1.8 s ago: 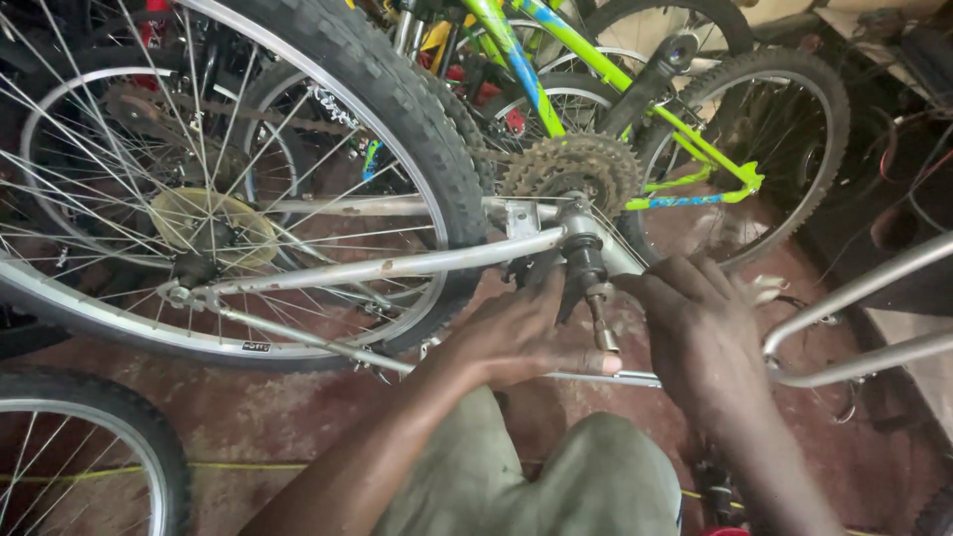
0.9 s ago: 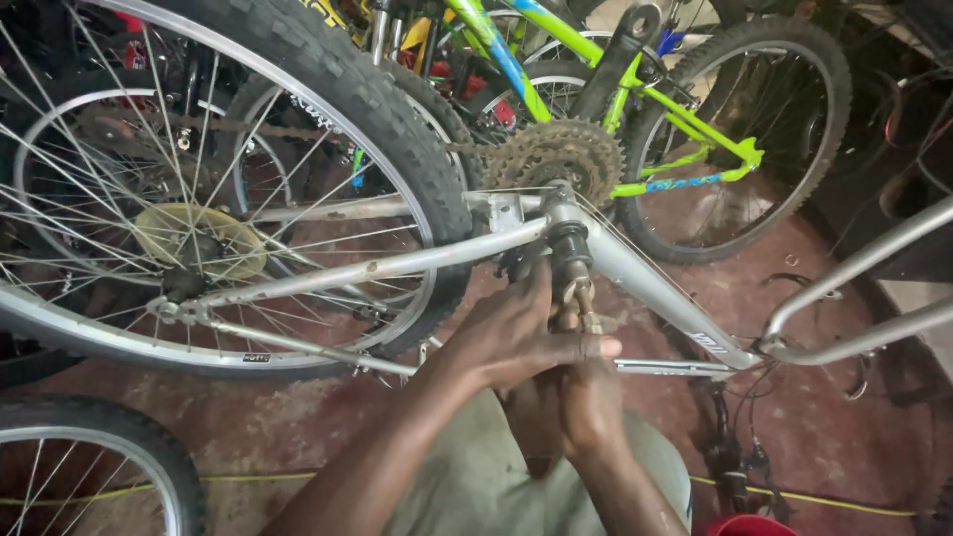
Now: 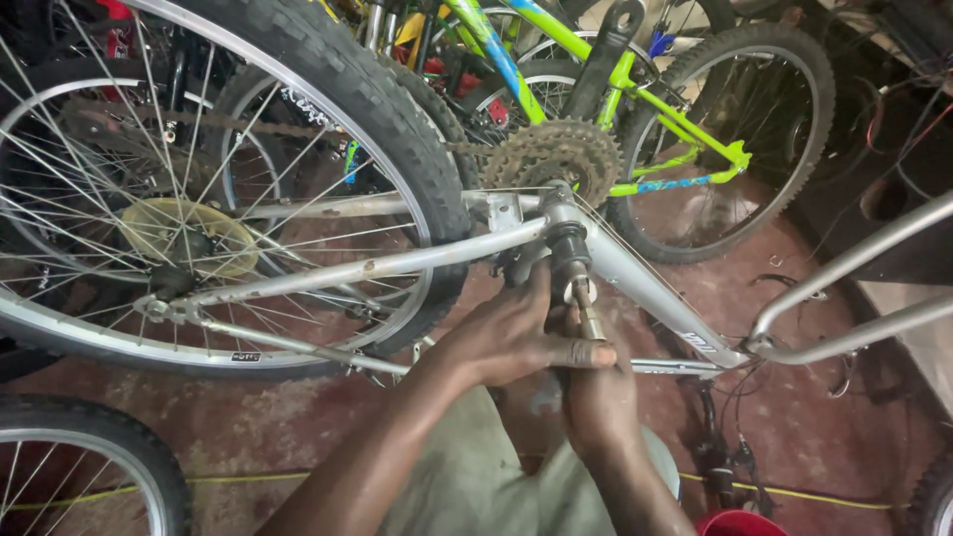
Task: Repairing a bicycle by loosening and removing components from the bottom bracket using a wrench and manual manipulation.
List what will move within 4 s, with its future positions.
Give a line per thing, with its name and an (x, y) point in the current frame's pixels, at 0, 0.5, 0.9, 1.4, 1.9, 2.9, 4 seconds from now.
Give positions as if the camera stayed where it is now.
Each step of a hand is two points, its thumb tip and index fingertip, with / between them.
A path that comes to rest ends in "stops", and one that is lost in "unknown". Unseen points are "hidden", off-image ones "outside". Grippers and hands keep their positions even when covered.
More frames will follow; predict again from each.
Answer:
metal socket crank tool: (587, 310) (590, 312) (582, 313) (560, 306) (568, 310) (516, 183) (467, 227)
silver wrench: (581, 299) (588, 303) (593, 285) (582, 311) (618, 317) (600, 339) (617, 350)
left hand: (608, 356)/(552, 288) (597, 354)/(558, 294) (601, 348)/(565, 291) (598, 336)/(576, 300) (568, 333)/(570, 294) (530, 205)/(534, 168) (470, 258)/(479, 226)
right hand: (585, 332)/(564, 327) (573, 309)/(563, 304) (584, 311)/(579, 303) (577, 320)/(578, 304) (583, 322)/(605, 284) (544, 324)/(565, 321) (579, 329)/(591, 323)

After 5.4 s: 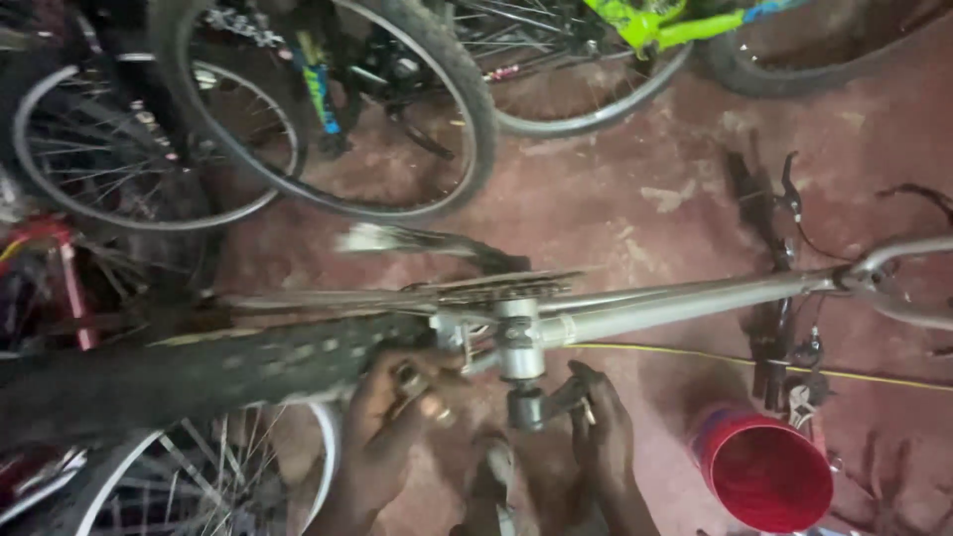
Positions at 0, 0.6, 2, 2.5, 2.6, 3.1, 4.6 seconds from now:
metal socket crank tool: (412, 383) (463, 361) (610, 169) (568, 155) (574, 172) (578, 192) (588, 200)
silver wrench: (587, 409) (719, 411) (630, 108) (572, 127) (580, 126) (597, 149) (625, 126)
bicycle crankset with black arms: (503, 286) (526, 259) (601, 179) (600, 89) stops
left hand: (433, 400)/(432, 363) (478, 363)/(480, 359) (690, 286)/(666, 269) (557, 167)/(527, 188) (559, 209)/(540, 218) (559, 222)/(568, 221) (606, 240)/(592, 250)
right hand: (572, 403)/(576, 364) (664, 402)/(656, 379) (599, 121)/(597, 135) (567, 146)/(574, 158) (567, 151)/(565, 158) (581, 174)/(556, 168) (586, 167)/(561, 161)

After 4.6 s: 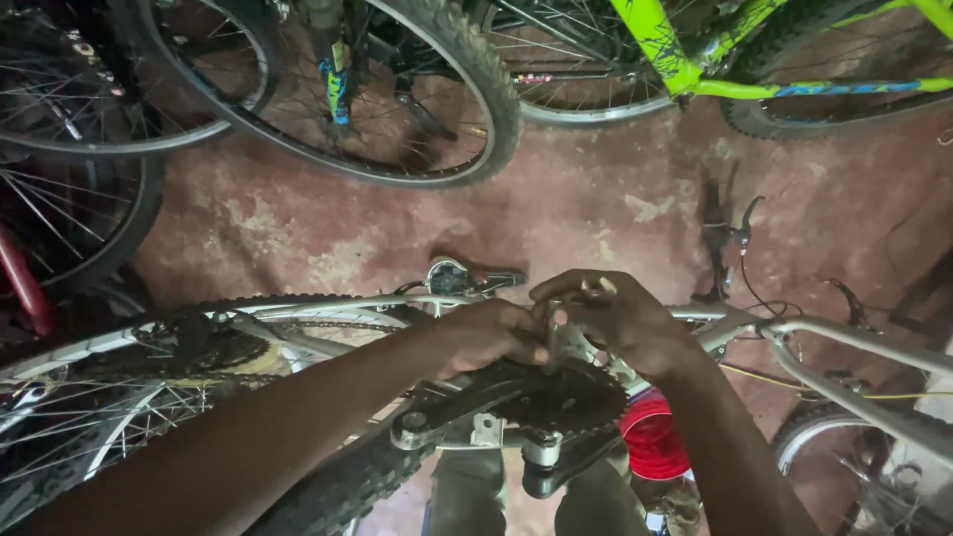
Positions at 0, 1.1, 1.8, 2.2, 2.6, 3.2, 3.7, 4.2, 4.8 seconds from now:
metal socket crank tool: (551, 335) (550, 339) (542, 336) (542, 336) (542, 336) (542, 336) (574, 312) (608, 295) (591, 299)
silver wrench: (600, 287) (599, 298) hidden hidden hidden (473, 330) (535, 309) (667, 331) (586, 317)
bicycle crankset with black arms: (551, 399) (551, 399) (522, 417) (509, 418) (464, 421) (488, 410) (469, 399) (474, 410) (484, 405)
left hand: (556, 367)/(547, 353) (548, 383)/(546, 364) (436, 417)/(453, 396) (451, 392)/(470, 384) (448, 378)/(452, 400) (443, 401)/(442, 392) (440, 385)/(439, 382) (452, 363)/(459, 366) (437, 383)/(442, 388)
right hand: (556, 315)/(538, 294) (574, 325)/(546, 288) (549, 341)/(539, 352) (529, 334)/(532, 371) (585, 401)/(592, 378) (444, 337)/(429, 319) (490, 300)/(479, 297) (722, 359)/(712, 352) (419, 324)/(396, 300)

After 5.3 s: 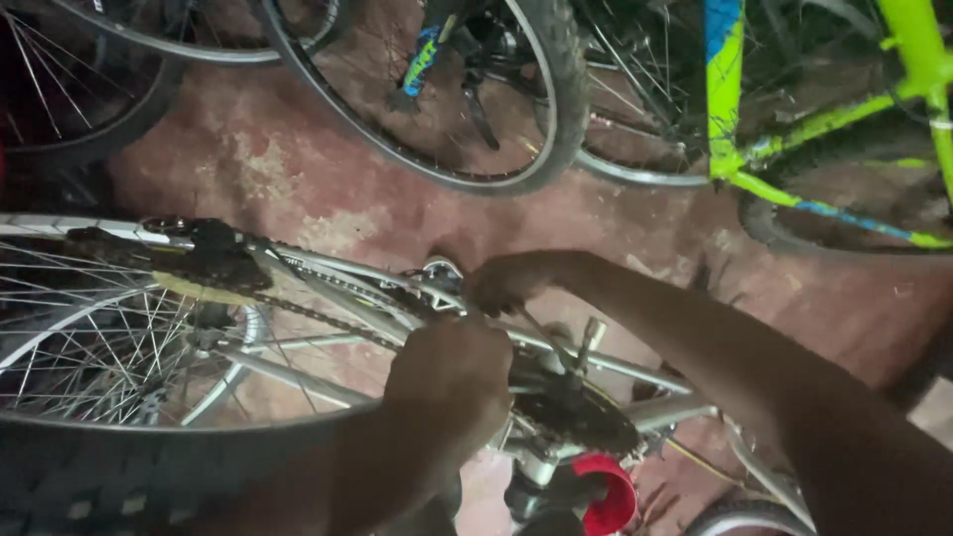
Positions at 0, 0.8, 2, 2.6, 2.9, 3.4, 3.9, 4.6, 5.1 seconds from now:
silver wrench: (542, 333) (564, 349) (652, 396) (610, 397) (613, 383) (619, 354) (626, 318) (596, 362) (595, 364)
left hand: (483, 383)/(477, 383) (486, 364)/(480, 375) (492, 373)/(488, 374) (502, 361)/(499, 363) (495, 355)/(492, 359) (508, 356)/(500, 371) (498, 358)/(493, 359) (495, 368)/(484, 376) (490, 377)/(479, 374)
right hand: (473, 299)/(479, 315) (556, 348)/(539, 338) (684, 405)/(673, 405) (660, 429)/(639, 410) (613, 355)/(579, 297) (522, 330)/(491, 306) (649, 291)/(634, 261) (623, 321)/(620, 336) (616, 341)/(605, 344)

